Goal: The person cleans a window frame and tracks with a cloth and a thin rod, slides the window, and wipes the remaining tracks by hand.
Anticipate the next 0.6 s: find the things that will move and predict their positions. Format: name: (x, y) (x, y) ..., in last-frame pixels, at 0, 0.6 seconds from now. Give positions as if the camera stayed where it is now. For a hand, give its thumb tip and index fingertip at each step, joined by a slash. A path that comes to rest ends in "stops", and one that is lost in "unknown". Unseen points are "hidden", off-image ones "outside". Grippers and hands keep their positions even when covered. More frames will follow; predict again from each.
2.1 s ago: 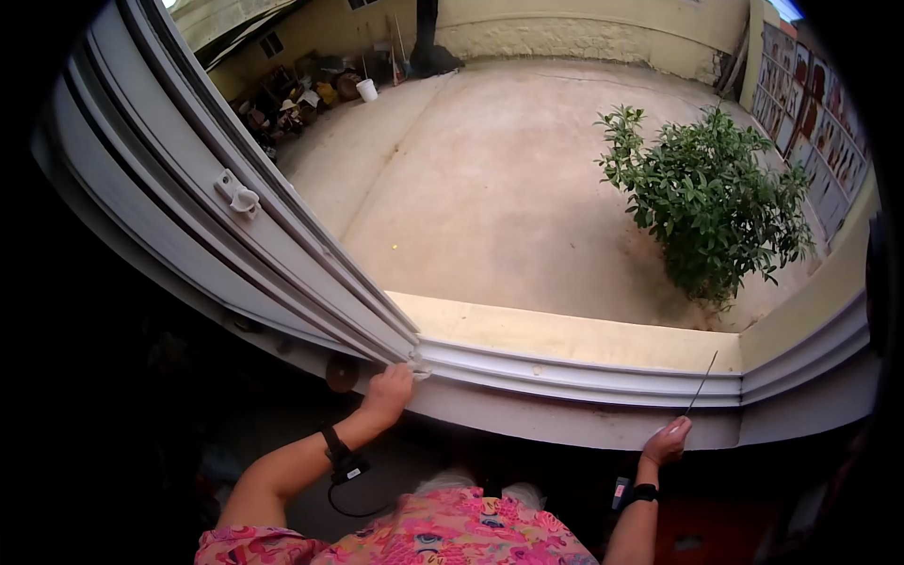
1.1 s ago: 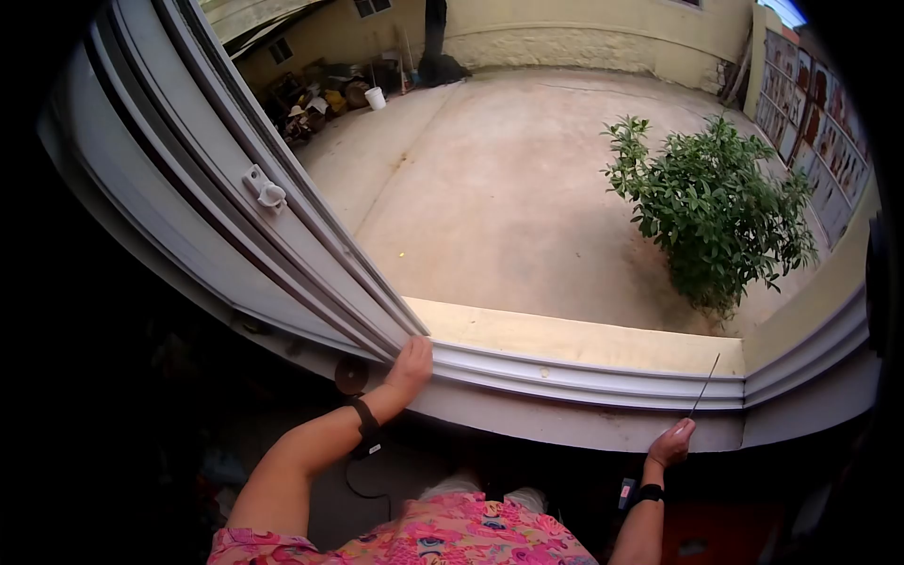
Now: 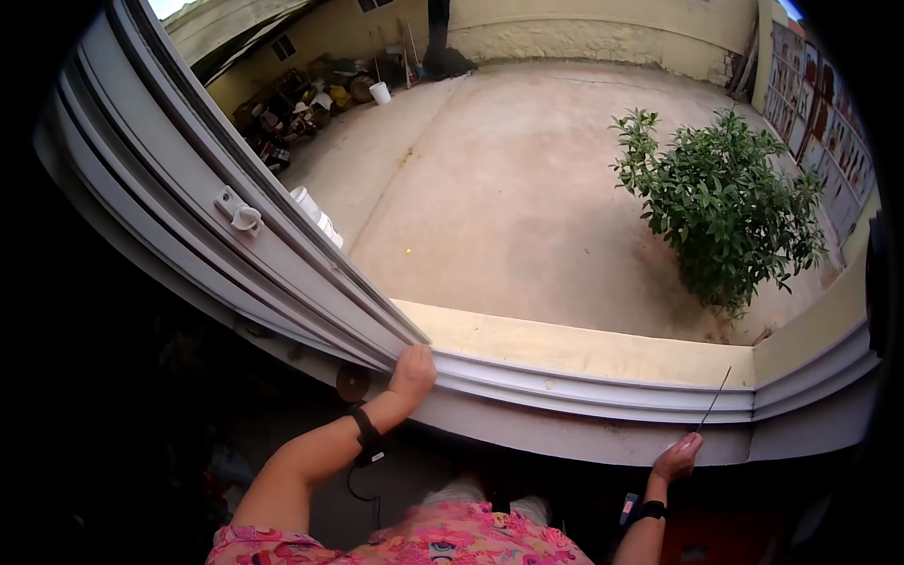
dirty white cloth: (371, 319) (385, 331)
left hand: (425, 364)/(424, 362) (381, 341)/(382, 337)

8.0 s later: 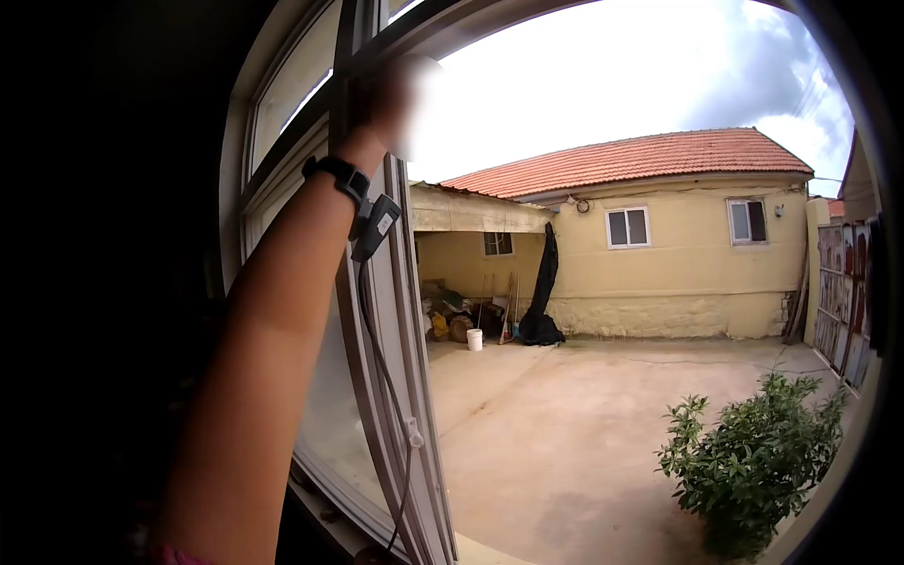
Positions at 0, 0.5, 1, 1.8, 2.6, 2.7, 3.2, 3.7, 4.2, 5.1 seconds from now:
dirty white cloth: hidden hidden hidden (424, 555) outside outside (444, 554) (448, 533) (433, 526) (423, 479)
thin metal rod: hidden hidden hidden outside outside outside (482, 562) (474, 548) (456, 531) (441, 491)

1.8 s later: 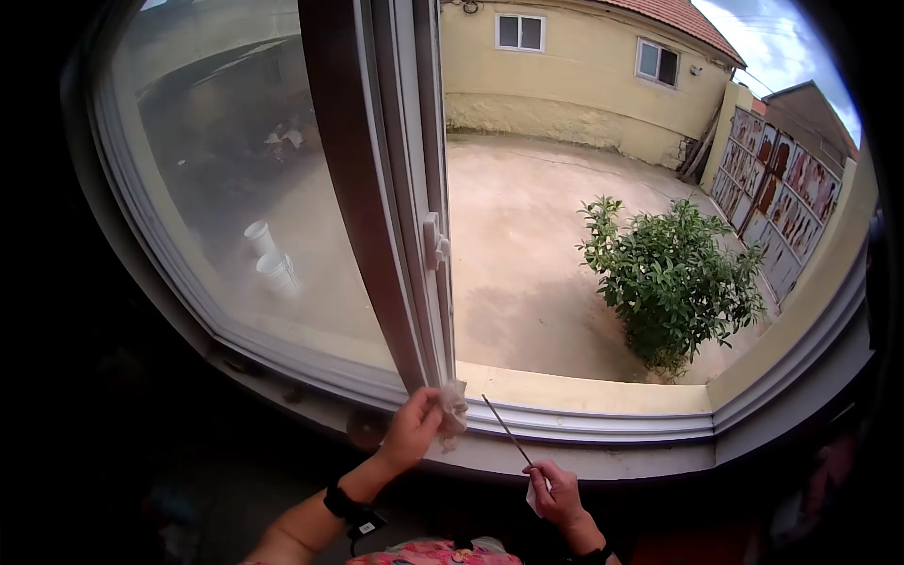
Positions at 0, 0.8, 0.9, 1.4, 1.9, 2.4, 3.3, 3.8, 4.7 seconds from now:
dirty white cloth: (452, 411) (457, 442) (461, 437) (483, 402) (469, 372) (444, 369) (423, 312) (432, 305) (445, 292)
thin metal rod: (510, 434) (511, 442) (516, 434) (513, 394) (496, 379) (470, 365) (449, 320) (462, 312) (481, 305)
left hand: (441, 408)/(447, 401) (456, 409)/(463, 415) (460, 404)/(468, 412) (470, 372)/(479, 363) (455, 358)/(457, 353) (457, 394)/(451, 400) (373, 410)/(361, 413) (458, 370)/(445, 354) (458, 310)/(438, 294)
right hand: (536, 471)/(532, 472) (541, 464)/(537, 463) (546, 455)/(541, 454) (546, 413)/(541, 414) (520, 381)/(517, 382) (505, 371)/(503, 368) (486, 341)/(482, 334) (496, 331)/(493, 326) (532, 317)/(530, 316)

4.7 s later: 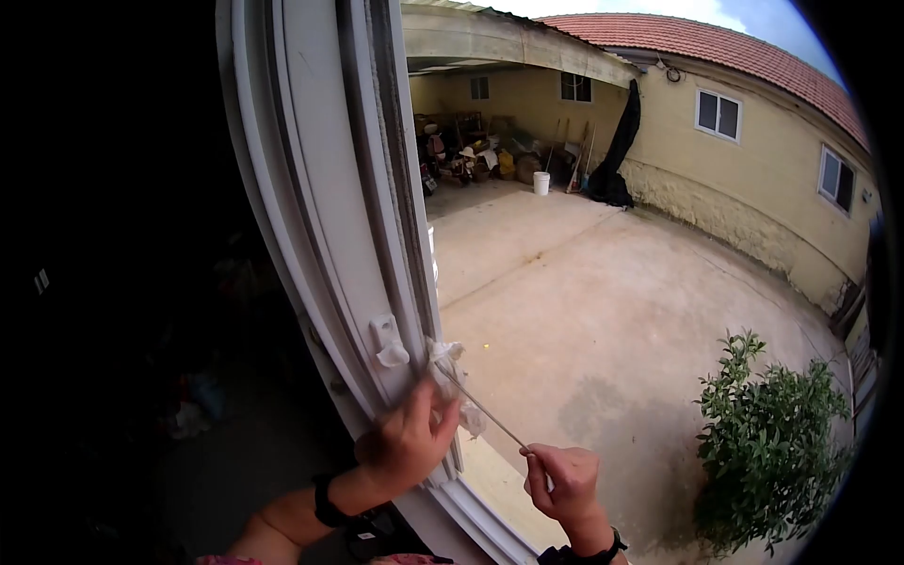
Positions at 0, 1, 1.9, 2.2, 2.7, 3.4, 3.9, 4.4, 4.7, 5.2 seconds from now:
dirty white cloth: (451, 381) (436, 372) (439, 368) (430, 324) (416, 120) outside outside (452, 158) (448, 291) (443, 355)
thin metal rod: (487, 412) (453, 388) (454, 394) (441, 355) (432, 140) outside outside (458, 270) (462, 370) (462, 419)
left hand: (454, 406)/(436, 380) (438, 432)/(427, 429) (464, 442)/(435, 407) (455, 442)/(431, 392) (461, 443)/(436, 382) (472, 436)/(457, 378) (473, 440)/(454, 380) (470, 437)/(449, 376) (461, 437)/(442, 373) (415, 448)/(428, 413)
right hand: (534, 454)/(530, 453) (479, 439)/(478, 431) (486, 451)/(482, 443) (473, 420)/(467, 409) (455, 209)/(451, 212) outside outside/(451, 8) (476, 337)/(473, 330) (481, 425)/(483, 427) (486, 473)/(485, 466)

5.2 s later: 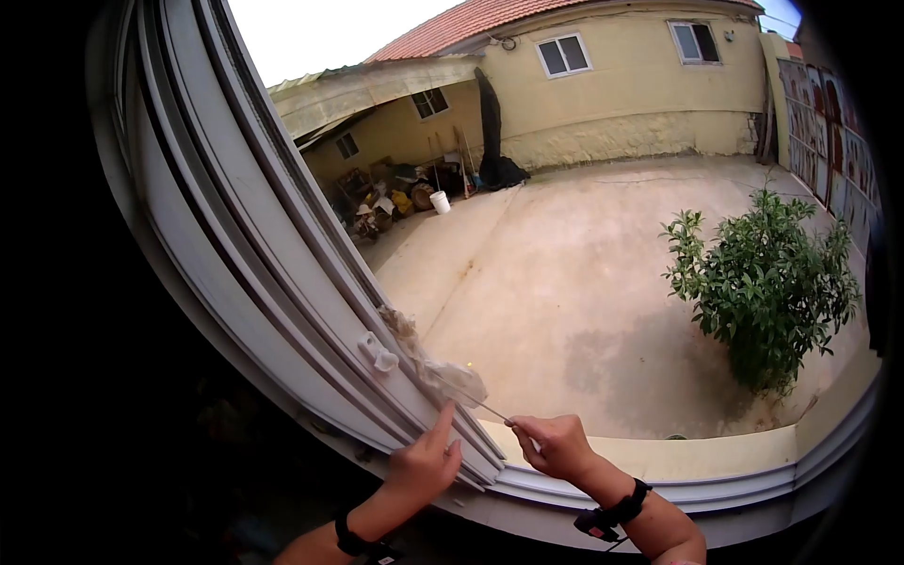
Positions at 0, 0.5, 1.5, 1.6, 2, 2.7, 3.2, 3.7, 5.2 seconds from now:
dirty white cloth: (431, 362) (420, 354) (409, 365) (410, 365) (412, 371) (424, 352) (446, 378) (491, 444) (511, 462)
thin metal rod: (475, 401) (449, 368) (452, 399) (451, 395) (455, 397) (456, 364) (461, 383) (509, 459) (539, 472)
left hand: (453, 444)/(446, 410) (360, 441)/(359, 431) (390, 436)/(355, 414) (390, 436)/(364, 417) (378, 449)/(372, 440) (403, 427)/(388, 411) (400, 420)/(387, 406) (386, 417)/(363, 396) (379, 406)/(360, 388)
right hand: (520, 431)/(515, 426) (488, 402)/(481, 393) (512, 423)/(500, 411) (508, 416)/(497, 404) (511, 418)/(501, 408) (509, 397)/(496, 393) (494, 413)/(486, 404) (530, 474)/(529, 470) (563, 489)/(564, 490)

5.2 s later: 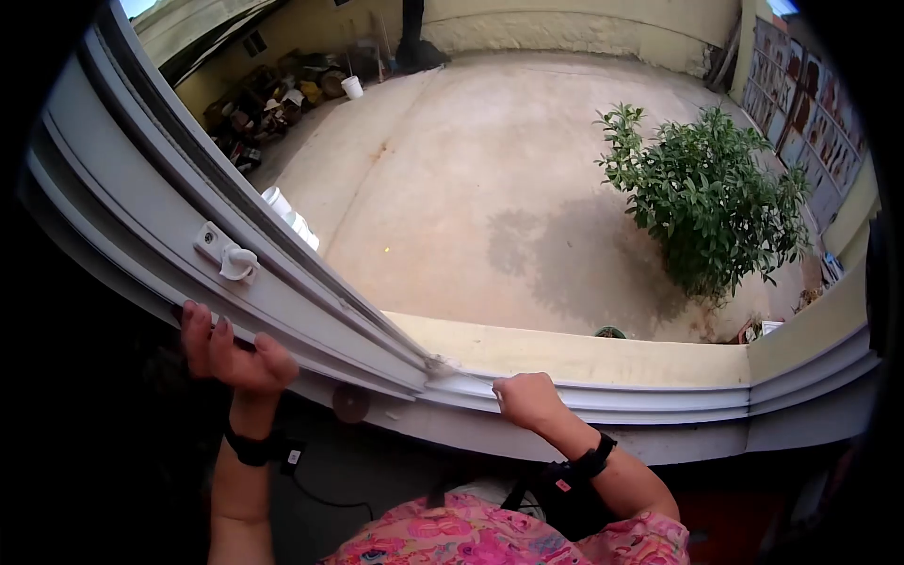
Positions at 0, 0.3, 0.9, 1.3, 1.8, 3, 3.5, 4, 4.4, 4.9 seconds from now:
left hand: (255, 334)/(218, 316) (257, 336)/(224, 316) (258, 336)/(226, 318) (249, 342)/(213, 322) (236, 356)/(194, 334) (249, 330)/(249, 326) (256, 329)/(235, 334) (244, 332)/(230, 335) (254, 328)/(258, 325) (244, 335)/(218, 339)
right hand: (506, 397)/(506, 398) (502, 400)/(506, 401) (492, 400)/(494, 401) (512, 406)/(514, 405) (496, 400)/(497, 403) (499, 395)/(500, 398) (478, 400)/(480, 401) (488, 393)/(487, 394) (494, 392)/(495, 394) (484, 394)/(484, 396)

